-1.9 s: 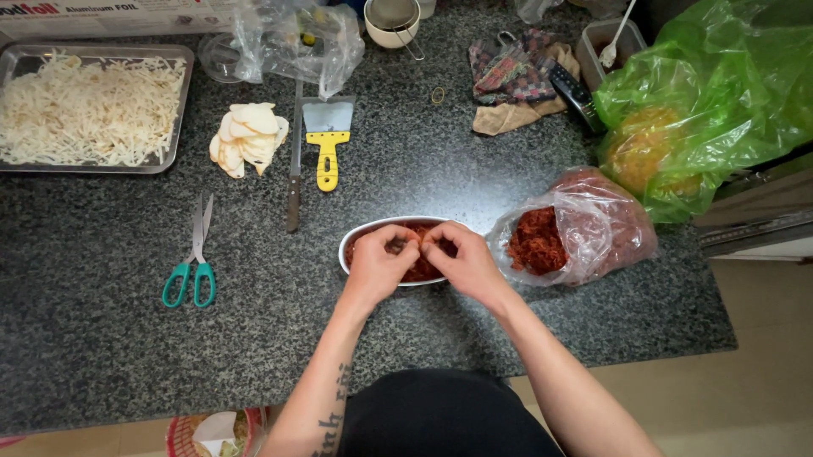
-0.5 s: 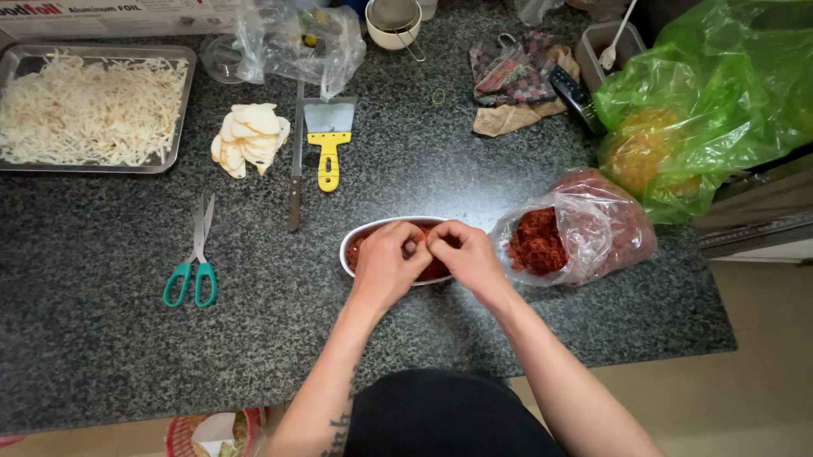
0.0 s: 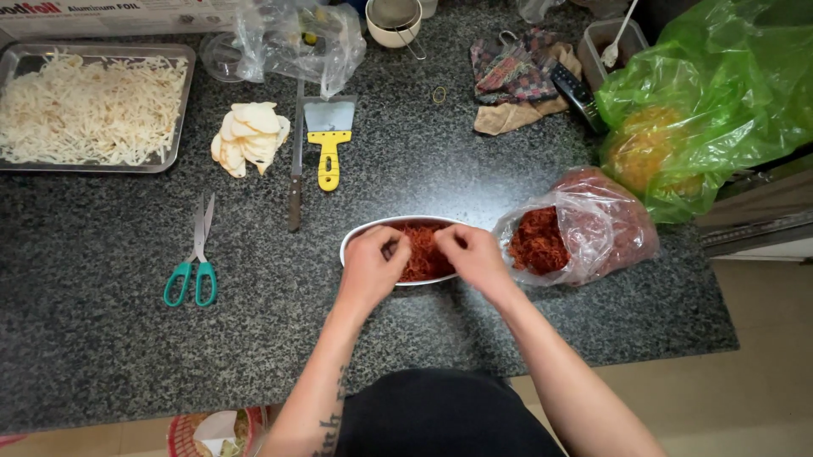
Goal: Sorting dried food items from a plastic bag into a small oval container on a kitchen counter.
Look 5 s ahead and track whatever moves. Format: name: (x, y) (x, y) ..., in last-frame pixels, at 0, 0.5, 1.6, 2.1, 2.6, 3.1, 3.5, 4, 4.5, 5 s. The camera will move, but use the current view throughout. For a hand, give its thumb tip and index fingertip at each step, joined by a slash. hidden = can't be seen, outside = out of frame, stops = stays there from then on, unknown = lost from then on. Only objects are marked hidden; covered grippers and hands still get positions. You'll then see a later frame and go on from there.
left hand: (405, 247)/(406, 248) (425, 253)/(420, 234) (415, 247)/(423, 238) (404, 239)/(417, 232) (423, 253)/(422, 245) (417, 251)/(423, 239) (419, 249)/(416, 247) (422, 253)/(418, 240) (419, 247)/(419, 239) (415, 244)/(417, 241)
right hand: (438, 238)/(435, 243) (455, 217)/(436, 220) (428, 243)/(426, 249) (435, 247)/(428, 247) (427, 245)/(425, 250) (435, 236)/(429, 243) (436, 242)/(428, 243) (434, 239)/(430, 240) (437, 241)/(432, 245) (425, 250)/(422, 251)

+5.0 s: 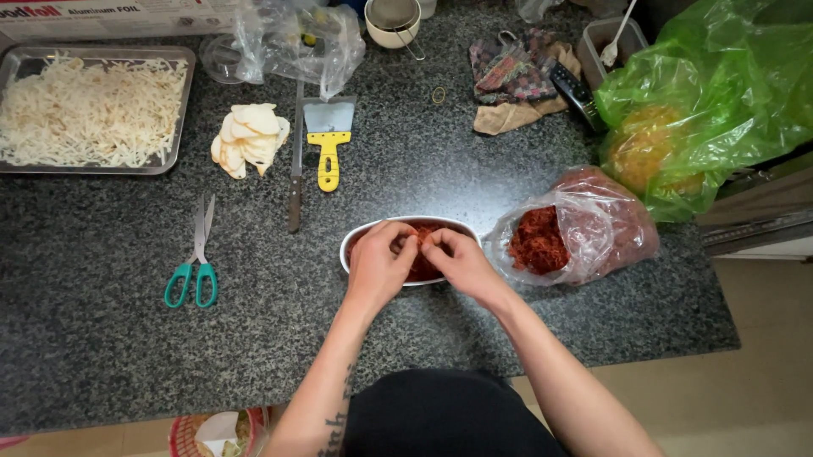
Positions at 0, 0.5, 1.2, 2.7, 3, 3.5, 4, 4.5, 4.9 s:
right hand: (424, 249)/(422, 251) (446, 240)/(441, 241) (459, 221)/(436, 219) (432, 242)/(429, 225) (430, 243)/(429, 222) (428, 244)/(426, 237) (426, 253)/(428, 256) (438, 245)/(434, 243) (431, 247)/(427, 247)

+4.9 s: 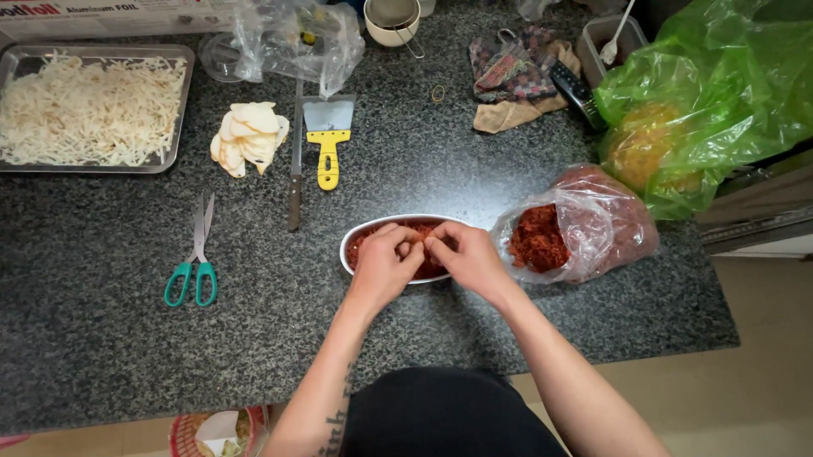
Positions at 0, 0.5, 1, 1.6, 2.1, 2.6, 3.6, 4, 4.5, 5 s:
left hand: (422, 250)/(420, 245) (421, 254)/(417, 250) (415, 252)/(413, 249) (422, 250)/(419, 246) (422, 253)/(416, 251) (421, 250)/(419, 247) (397, 248)/(416, 227) (413, 252)/(420, 210) (414, 241)/(416, 237) (412, 237)/(416, 228)
right hand: (431, 245)/(427, 246) (428, 248)/(427, 248) (434, 249)/(432, 241) (431, 249)/(429, 246) (429, 250)/(427, 248) (433, 246)/(431, 241) (436, 244)/(432, 231) (427, 237)/(428, 227) (429, 248)/(427, 225) (435, 234)/(427, 236)

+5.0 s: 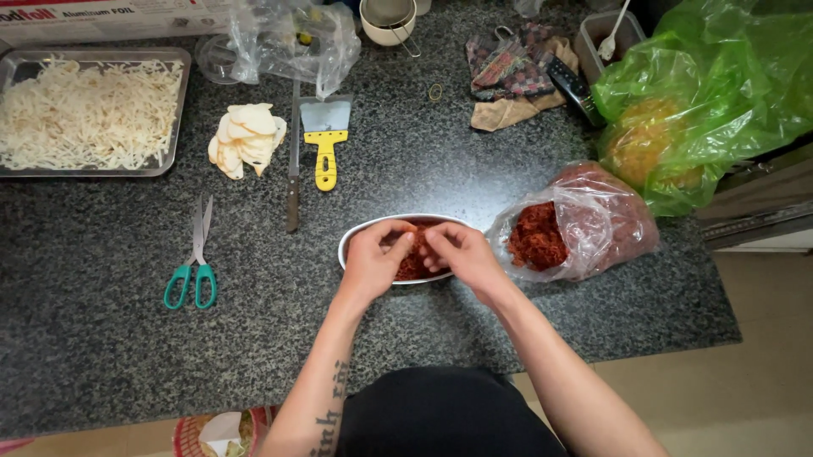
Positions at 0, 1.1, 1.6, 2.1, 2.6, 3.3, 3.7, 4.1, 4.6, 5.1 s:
left hand: (409, 238)/(413, 228) (417, 242)/(417, 240) (404, 235)/(414, 249) (415, 240)/(417, 233) (417, 243)/(417, 236) (406, 251)/(404, 251) (419, 250)/(417, 245) (409, 248)/(406, 246) (418, 248)/(418, 240) (420, 243)/(422, 238)

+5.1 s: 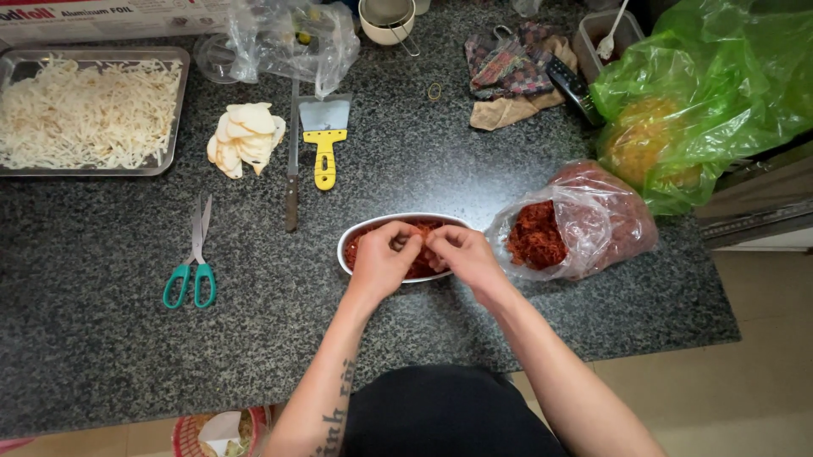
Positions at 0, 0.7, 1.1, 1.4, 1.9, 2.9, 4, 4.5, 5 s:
left hand: (420, 242)/(422, 237) (418, 244)/(418, 241) (420, 247)/(419, 245) (423, 249)/(422, 247) (409, 235)/(415, 233) (417, 242)/(417, 237) (397, 251)/(399, 248) (412, 241)/(414, 242) (400, 248)/(394, 248)
right hand: (431, 242)/(425, 242) (429, 243)/(426, 240) (428, 243)/(429, 241) (431, 244)/(430, 243) (433, 235)/(427, 232) (425, 242)/(423, 237) (439, 250)/(436, 244) (441, 233)/(433, 241) (448, 237)/(440, 230)

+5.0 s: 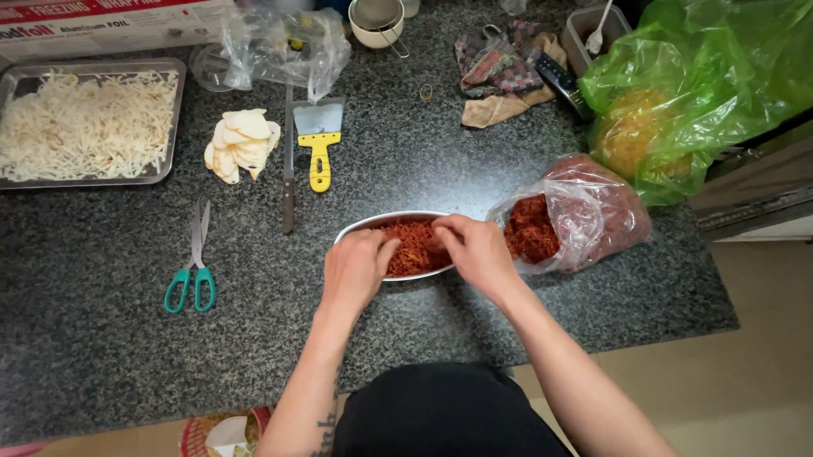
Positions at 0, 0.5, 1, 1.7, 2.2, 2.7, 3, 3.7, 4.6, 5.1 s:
clump of red dried shredded meat: (412, 242) (341, 229) (341, 229) (341, 229) (341, 229) hidden hidden hidden hidden hidden
clump of red dried shredded meat: hidden hidden (454, 230) (443, 229) (443, 231) (431, 236) (414, 237) (420, 237) (415, 236) (413, 236)
left hand: (393, 247)/(388, 248) (358, 239)/(361, 226) (446, 252)/(445, 226) (428, 236)/(430, 237) (430, 238)/(434, 242) (442, 245)/(445, 231) (416, 253)/(417, 234) (411, 250)/(414, 231) (413, 243)/(411, 241) (400, 240)/(408, 242)
right hand: (439, 235)/(431, 228) (496, 199)/(485, 191) (492, 208)/(482, 204) (481, 213)/(470, 206) (482, 213)/(472, 206) (452, 217)/(436, 216) (423, 241)/(421, 230) (437, 232)/(427, 227) (421, 236)/(420, 237) (423, 236)/(423, 230)

